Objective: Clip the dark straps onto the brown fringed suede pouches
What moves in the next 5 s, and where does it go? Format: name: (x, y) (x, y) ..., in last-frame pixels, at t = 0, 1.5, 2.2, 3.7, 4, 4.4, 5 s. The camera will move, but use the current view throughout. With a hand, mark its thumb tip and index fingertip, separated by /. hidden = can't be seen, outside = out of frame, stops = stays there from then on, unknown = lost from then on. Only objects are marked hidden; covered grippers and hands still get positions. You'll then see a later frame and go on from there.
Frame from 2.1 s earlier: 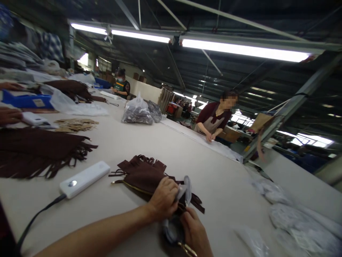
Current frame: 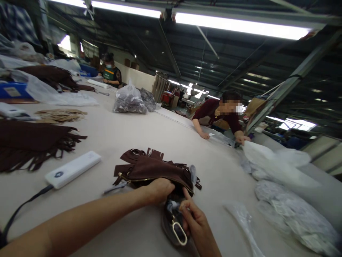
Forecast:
coiled dark strap with gold clasps: (173, 225) (179, 222) (180, 224) (179, 211) (180, 209) (179, 207) (181, 211)
right hand: (182, 205)/(179, 211) (185, 202)/(180, 206) (185, 203)/(181, 208) (179, 183)/(182, 185) (180, 182)/(181, 183) (178, 180)/(179, 183) (177, 179)/(177, 183)

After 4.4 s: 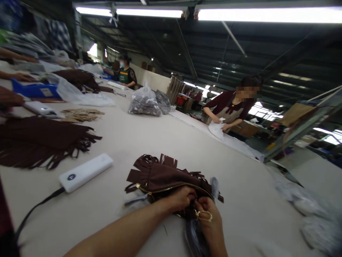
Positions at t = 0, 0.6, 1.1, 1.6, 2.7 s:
coiled dark strap with gold clasps: (196, 237) (200, 247) (199, 248) (183, 243) (207, 251)
left hand: (192, 198)/(197, 202) (191, 195)/(196, 199) (191, 195)/(195, 200) (191, 195)/(195, 200) (191, 194)/(194, 196)
right hand: (195, 200)/(196, 204) (196, 201)/(194, 203) (194, 215)/(190, 218) (181, 233)/(175, 231) (197, 209)/(194, 209)

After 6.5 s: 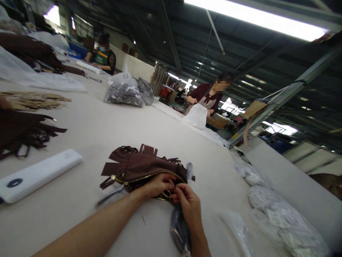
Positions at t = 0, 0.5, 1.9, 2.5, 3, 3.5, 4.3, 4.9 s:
brown fringed suede pouch: (149, 170) (148, 170) (146, 174) (148, 181) (145, 189) (139, 196) (139, 189) (153, 193)
coiled dark strap with gold clasps: (180, 230) (180, 231) (180, 229) (160, 218) hidden hidden hidden hidden
short plastic-wrapped dark strap: (189, 171) (189, 171) (189, 171) (189, 171) (189, 171) (189, 171) (189, 171) (165, 164)
left hand: (175, 188)/(178, 184) (174, 189)/(175, 186) (168, 201)/(174, 201) (147, 187)/(147, 189) (146, 207)/(148, 206) (102, 238)/(116, 231) (92, 211)/(107, 207) unknown
right hand: (177, 187)/(175, 188) (177, 188)/(174, 190) (191, 224)/(186, 222) (169, 214)/(169, 204) (161, 209)/(160, 211) (108, 234)/(119, 231) (188, 211)/(185, 211) (176, 173)/(175, 175)

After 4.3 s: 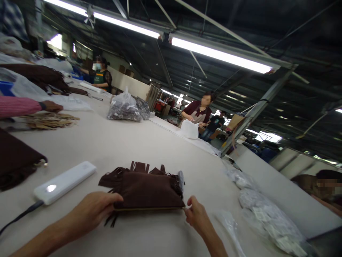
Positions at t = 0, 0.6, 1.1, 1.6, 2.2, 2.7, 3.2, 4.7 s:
brown fringed suede pouch: (147, 191) (157, 198) (139, 190) (136, 204) (149, 188) (157, 181) (158, 179) (158, 177)
short plastic-wrapped dark strap: (181, 180) (166, 167) (123, 175) (109, 193) (97, 199) (105, 201) (115, 194) (112, 189)
right hand: (187, 209)/(185, 207) (175, 178)/(174, 180) (145, 166)/(141, 169) (140, 194)/(148, 175) (146, 170)/(144, 170) (127, 175)/(125, 182) (131, 170)/(129, 178) (131, 166)/(128, 177)

